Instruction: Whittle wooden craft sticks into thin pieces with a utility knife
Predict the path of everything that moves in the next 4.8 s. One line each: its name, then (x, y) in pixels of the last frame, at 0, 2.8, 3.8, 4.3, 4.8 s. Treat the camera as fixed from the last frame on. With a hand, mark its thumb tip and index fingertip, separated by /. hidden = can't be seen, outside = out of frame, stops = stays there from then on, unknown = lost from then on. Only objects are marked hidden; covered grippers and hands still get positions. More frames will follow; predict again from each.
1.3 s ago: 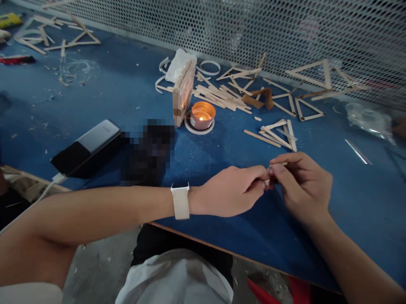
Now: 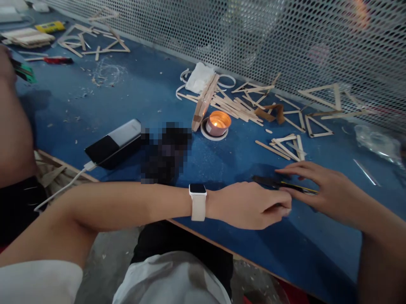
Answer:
yellow and black utility knife: (284, 185) (293, 203) (282, 171) (279, 176) (281, 175)
right hand: (282, 186)/(276, 175) (268, 207)/(276, 206) (278, 174)/(264, 169) (272, 177)/(265, 171) (275, 177)/(266, 170)

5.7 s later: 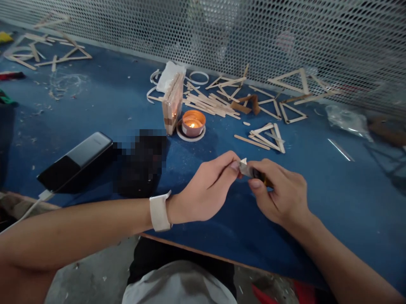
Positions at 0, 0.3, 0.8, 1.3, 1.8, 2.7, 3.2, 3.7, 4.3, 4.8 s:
yellow and black utility knife: (258, 175) (255, 178) (257, 179) (259, 181) (258, 183) (269, 173) (179, 153) (173, 155) stops
flat wooden craft stick: (242, 163) (248, 168) (249, 168) (250, 170) (250, 172) (235, 167) (273, 247) (271, 243) (271, 239) (271, 239)
left hand: (243, 161)/(238, 179) (254, 178)/(245, 186) (264, 187)/(245, 186) (260, 188)/(240, 191) (261, 191)/(238, 192) (254, 181)/(234, 182) (255, 266)/(255, 251) (260, 266)/(254, 244) (265, 267)/(252, 241) (264, 263)/(252, 240)
right hand: (247, 176)/(241, 168) (251, 184)/(241, 170) (249, 183)/(244, 177) (251, 186)/(246, 184) (251, 187)/(246, 187) (252, 174)/(253, 172) (179, 158)/(163, 144) (171, 160)/(157, 153) (172, 159)/(159, 150) (171, 159)/(158, 147)

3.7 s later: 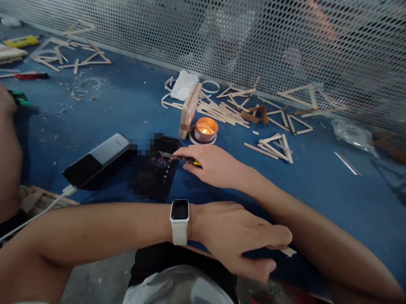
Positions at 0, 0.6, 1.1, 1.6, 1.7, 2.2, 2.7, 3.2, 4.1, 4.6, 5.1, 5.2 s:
yellow and black utility knife: (187, 160) (186, 158) (186, 157) (188, 155) (192, 152) (304, 175) (274, 192) (280, 194) (280, 197) stops
flat wooden craft stick: (286, 251) (286, 247) (286, 247) (286, 246) (286, 240) (262, 179) (268, 181) (274, 184) (273, 187) stops
left hand: (276, 272)/(269, 251) (280, 273)/(267, 248) (280, 269)/(267, 246) (283, 270)/(268, 245) (280, 257)/(268, 240) (271, 189)/(260, 194) (275, 190)/(262, 194) (278, 198)/(266, 198) (277, 197)/(271, 199) (272, 195)/(262, 201) (273, 196)/(263, 200) (274, 201)/(264, 202)
right hand: (186, 164)/(172, 157) (186, 163)/(173, 154) (185, 163)/(173, 151) (187, 161)/(174, 150) (189, 160)/(178, 148) (297, 172)/(269, 169) (271, 196)/(263, 195) (280, 203)/(264, 193) (278, 207)/(262, 189) (276, 203)/(261, 192) (277, 203)/(265, 195) (278, 204)/(265, 197)

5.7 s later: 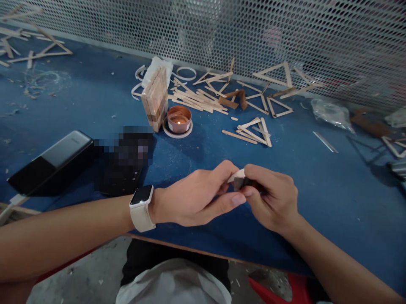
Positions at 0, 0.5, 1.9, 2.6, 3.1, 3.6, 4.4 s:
yellow and black utility knife: (248, 183) (242, 180) (241, 184) (242, 186) (242, 187) (240, 185) (240, 189)
left hand: (240, 199)/(232, 191) (246, 191)/(231, 186) (242, 193)/(227, 190) (245, 197)/(227, 193) (244, 198)/(227, 195) (239, 185)/(229, 192) (236, 189)/(227, 195)
right hand: (241, 190)/(236, 186) (237, 185)/(242, 198) (235, 188)/(233, 196) (237, 189)/(235, 200) (237, 190)/(235, 201) (235, 188)/(234, 198) (236, 190)/(246, 205)

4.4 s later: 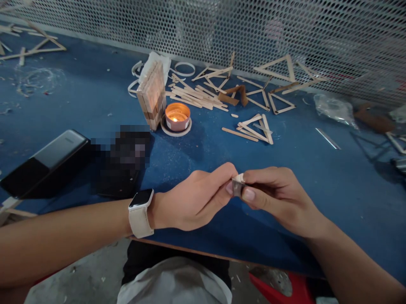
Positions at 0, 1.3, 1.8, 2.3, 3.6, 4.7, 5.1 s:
left hand: (237, 189)/(228, 196) (236, 191)/(228, 195) (237, 194)/(228, 199) (230, 196)/(229, 201) (235, 196)/(226, 200) (239, 201)/(227, 201) (236, 203)/(226, 201)
right hand: (237, 191)/(247, 205) (240, 191)/(244, 204) (237, 193)/(244, 208) (236, 193)/(245, 208) (238, 197)/(248, 211) stops

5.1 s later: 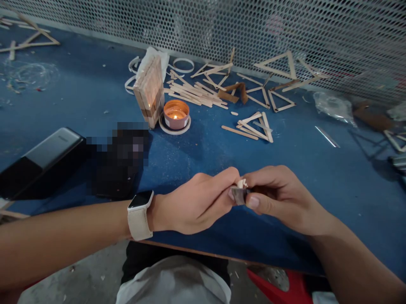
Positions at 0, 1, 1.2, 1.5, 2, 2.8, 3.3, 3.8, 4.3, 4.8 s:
right hand: (242, 200)/(245, 210) (235, 207)/(247, 212) (236, 204)/(248, 211) (238, 203)/(245, 211) (238, 203)/(245, 210) (238, 203)/(245, 211) (240, 202)/(245, 211) (240, 201)/(243, 209) (238, 199)/(242, 209) (239, 198)/(246, 209)

